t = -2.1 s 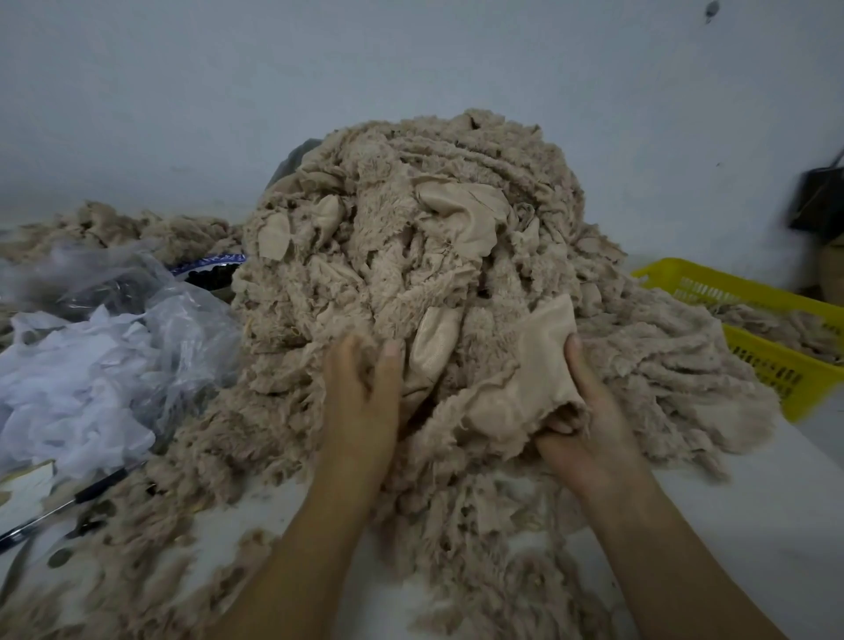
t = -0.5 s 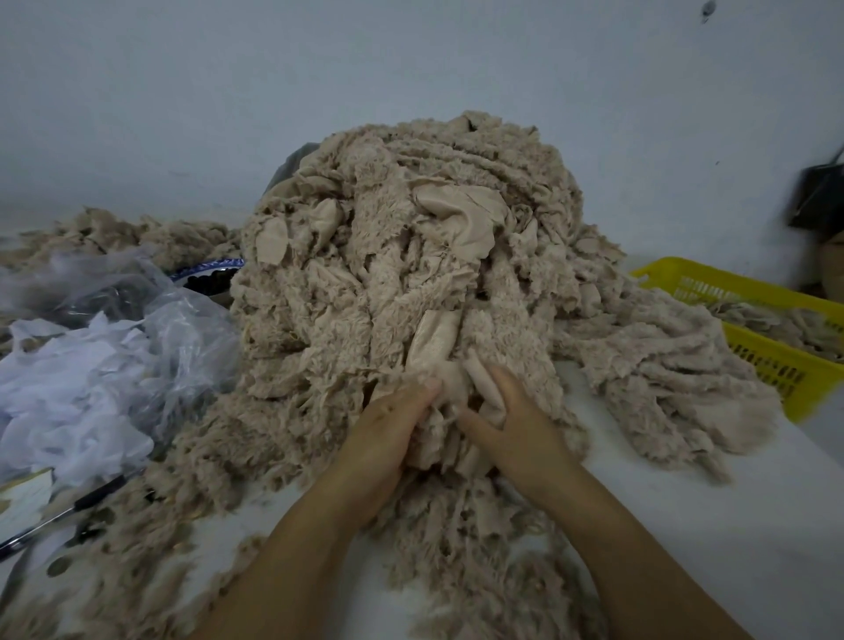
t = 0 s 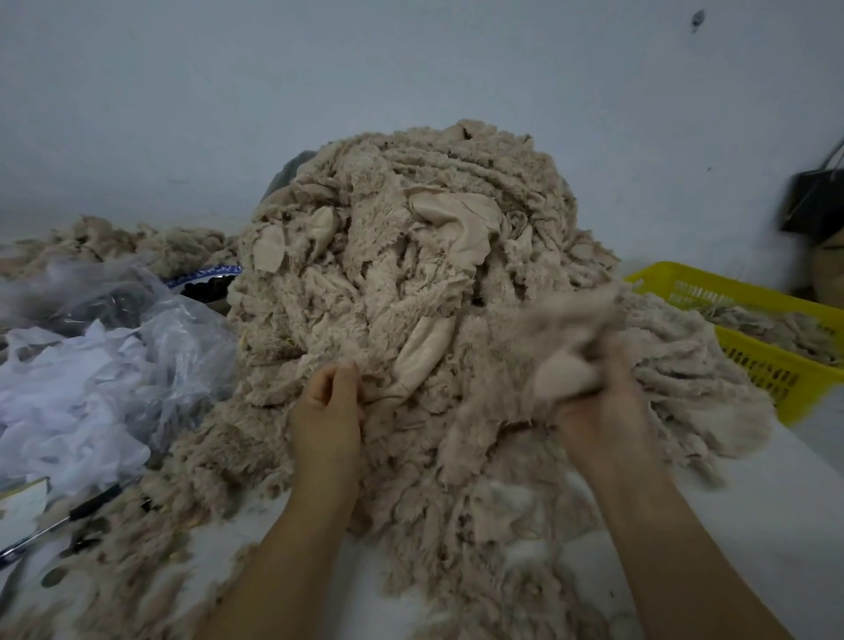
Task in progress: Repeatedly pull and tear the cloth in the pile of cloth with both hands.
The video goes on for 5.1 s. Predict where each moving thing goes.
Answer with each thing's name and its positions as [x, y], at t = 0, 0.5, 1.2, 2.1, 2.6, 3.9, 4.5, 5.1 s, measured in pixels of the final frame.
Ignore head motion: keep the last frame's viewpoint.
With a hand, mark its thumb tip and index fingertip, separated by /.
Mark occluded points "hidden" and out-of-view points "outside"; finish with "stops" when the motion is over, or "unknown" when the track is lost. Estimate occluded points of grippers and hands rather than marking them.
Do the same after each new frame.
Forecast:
beige plush cloth piece: [547, 356] [454, 412] [442, 382] [430, 392] [418, 403] [689, 348] stops
long beige plush cloth piece: [422, 350] [422, 350] [422, 350] [422, 350] hidden [436, 369] [464, 385] [418, 376]
left hand: [345, 358]/[369, 379] [416, 375]/[420, 391] [402, 368]/[418, 357] [352, 354]/[367, 330] [393, 370]/[403, 340] [428, 383]/[430, 382] [472, 414]/[467, 397] [351, 387]/[367, 382]
right hand: [608, 324]/[563, 324] [481, 397]/[493, 393] [457, 387]/[437, 424] [533, 356]/[508, 348] [492, 360]/[440, 389] [462, 395]/[458, 385] [481, 377]/[477, 412] [497, 371]/[514, 411]

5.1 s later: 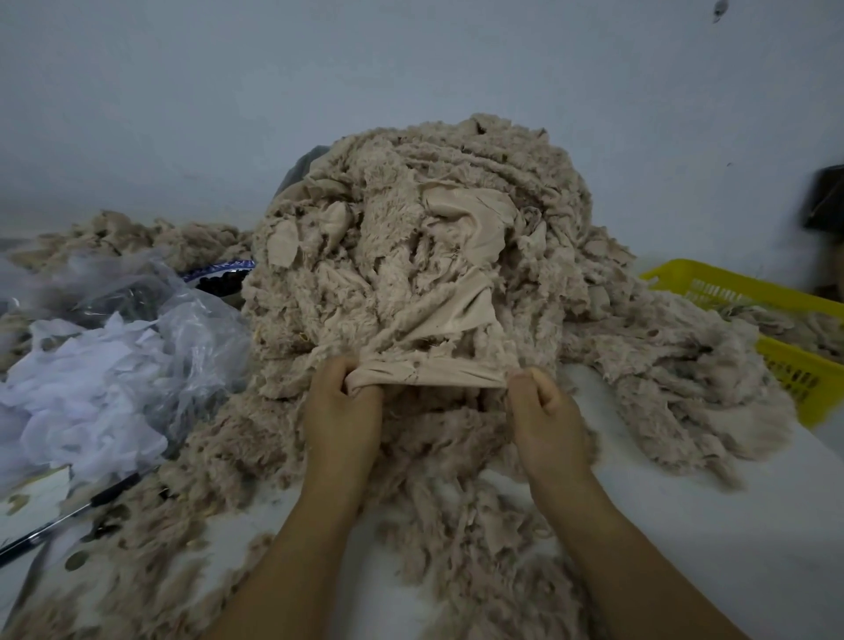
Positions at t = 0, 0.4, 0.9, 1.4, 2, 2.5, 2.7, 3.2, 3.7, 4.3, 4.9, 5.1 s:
long beige plush cloth piece: [433, 372] [464, 384] [472, 360] [434, 405] [451, 390] [462, 407] [462, 411] [467, 413] [441, 403] [478, 424] [449, 409] [454, 417]
left hand: [363, 382]/[379, 378] [464, 401]/[440, 417] [423, 394]/[417, 399] [437, 363]/[445, 351] [406, 362]/[413, 375] [458, 376]/[452, 440] [440, 364]/[461, 389] [439, 376]/[449, 397] [311, 348]/[356, 342] [366, 345]/[336, 321] [434, 360]/[463, 364] [433, 360]/[459, 392]
right hand: [510, 369]/[528, 409] [490, 359]/[448, 378] [529, 345]/[494, 364] [407, 453]/[447, 485] [506, 381]/[515, 417] [462, 385]/[438, 382] [480, 371]/[458, 380] [516, 346]/[482, 348] [521, 348]/[498, 387] [579, 339]/[529, 353] [444, 393]/[447, 364] [474, 379]/[467, 395]

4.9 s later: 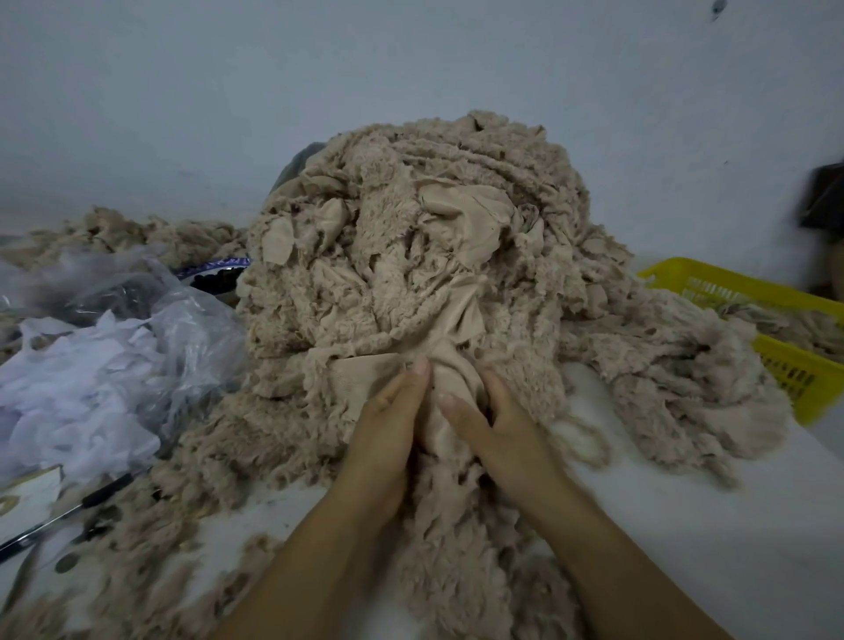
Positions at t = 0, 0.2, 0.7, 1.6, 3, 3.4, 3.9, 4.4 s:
long beige plush cloth piece: [446, 409] [451, 418] [469, 393] [438, 398] [421, 400] [416, 410] [417, 414] [392, 428]
left hand: [431, 360]/[460, 364] [429, 360]/[456, 392] [414, 352]/[425, 368] [384, 349]/[419, 356] [347, 338]/[365, 350] [392, 351]/[424, 365] [360, 350]/[396, 348] [333, 350]/[331, 377]
right hand: [440, 394]/[444, 364] [471, 379]/[464, 395] [542, 347]/[525, 355] [476, 373]/[467, 400] [511, 392]/[485, 370] [450, 395]/[459, 396] [488, 383]/[499, 407] [557, 367]/[555, 399]

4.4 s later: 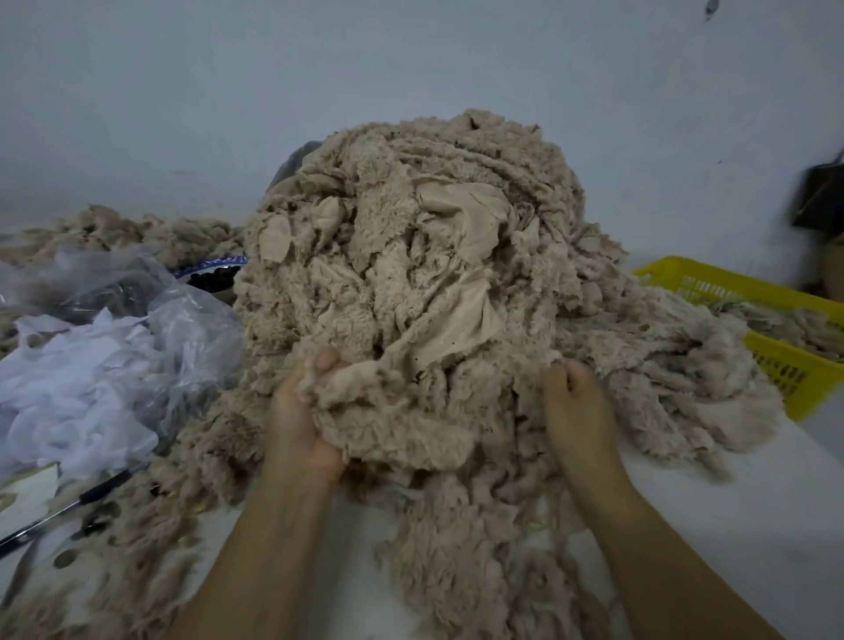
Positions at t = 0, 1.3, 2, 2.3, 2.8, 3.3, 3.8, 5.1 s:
long beige plush cloth piece: [389, 420] [441, 426] [394, 392] [394, 374] [451, 422] [393, 388] [440, 398] [735, 350]
left hand: [331, 344]/[329, 369] [454, 372]/[465, 400] [352, 333]/[397, 333] [330, 334]/[371, 317] [457, 375]/[457, 382] [320, 327]/[360, 316] [437, 354]/[459, 371] [349, 338]/[359, 351]
right hand: [551, 361]/[549, 392] [453, 376]/[448, 397] [485, 362]/[481, 351] [451, 385]/[435, 390] [477, 364]/[457, 369] [507, 371]/[501, 384] [418, 407]/[431, 363] [451, 406]/[488, 414]

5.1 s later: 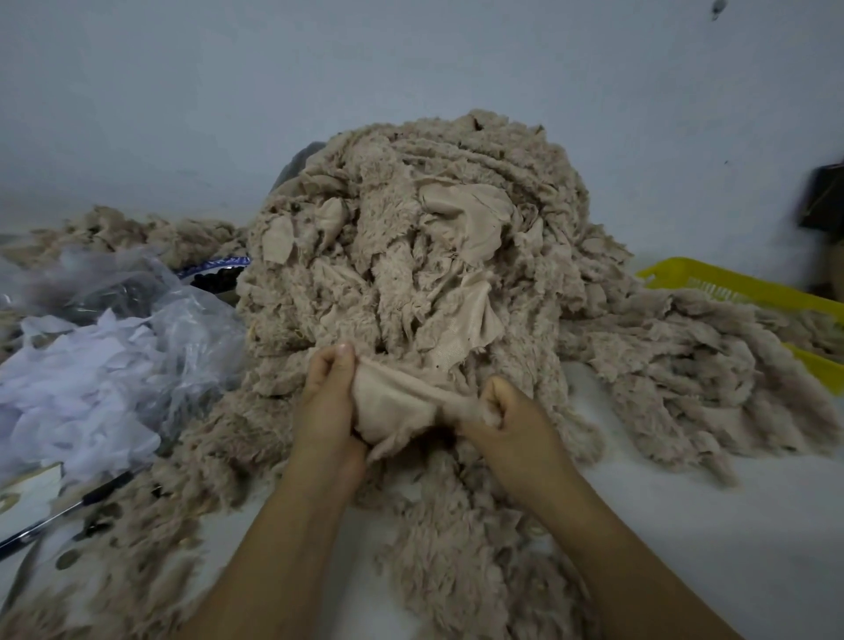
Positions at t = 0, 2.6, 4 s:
beige plush cloth piece: [402, 402] [388, 435] [380, 403]
left hand: [350, 341]/[361, 356] [395, 362]/[412, 391] [361, 360]/[372, 400]
right hand: [454, 411]/[491, 420] [443, 417]/[435, 398] [442, 402]/[455, 435]

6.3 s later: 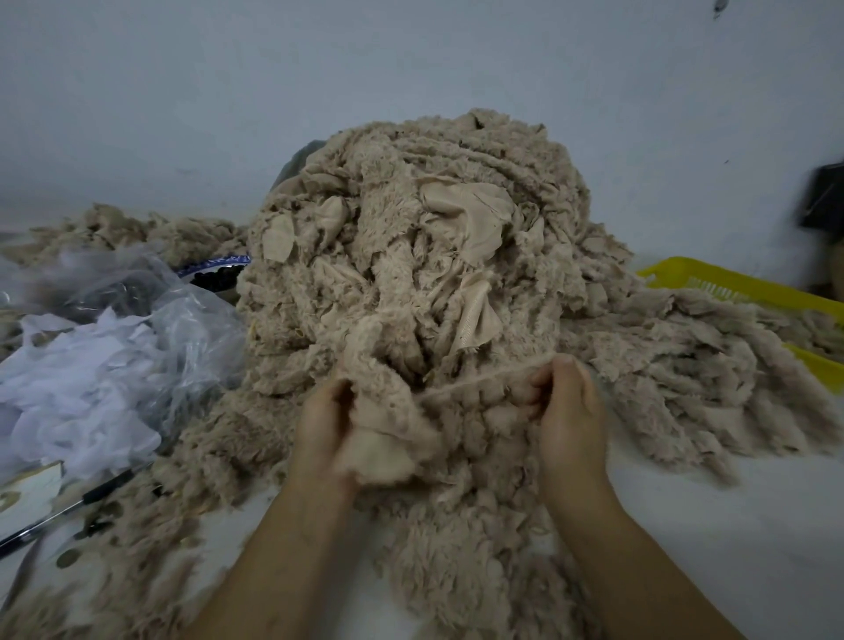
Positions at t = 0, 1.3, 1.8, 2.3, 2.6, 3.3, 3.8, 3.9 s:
beige plush cloth piece: [385, 416] [378, 386] [472, 401] [708, 340] stops
beige plush cloth strip: [475, 314] [475, 314] [475, 314] [465, 360] [477, 376] [492, 393] [447, 397] [459, 392]
left hand: [387, 363]/[413, 373] [369, 365]/[395, 346] [433, 361]/[459, 359] [443, 376]/[442, 369] [490, 414]/[478, 433] [493, 418]/[468, 462] [439, 376]/[442, 392] [459, 390]/[457, 414]
right hand: [560, 358]/[533, 384] [517, 352]/[498, 434] [486, 365]/[474, 392] [491, 374]/[471, 391] [473, 370]/[454, 391] [491, 368]/[486, 400] [426, 416]/[441, 458] [470, 371]/[430, 392]

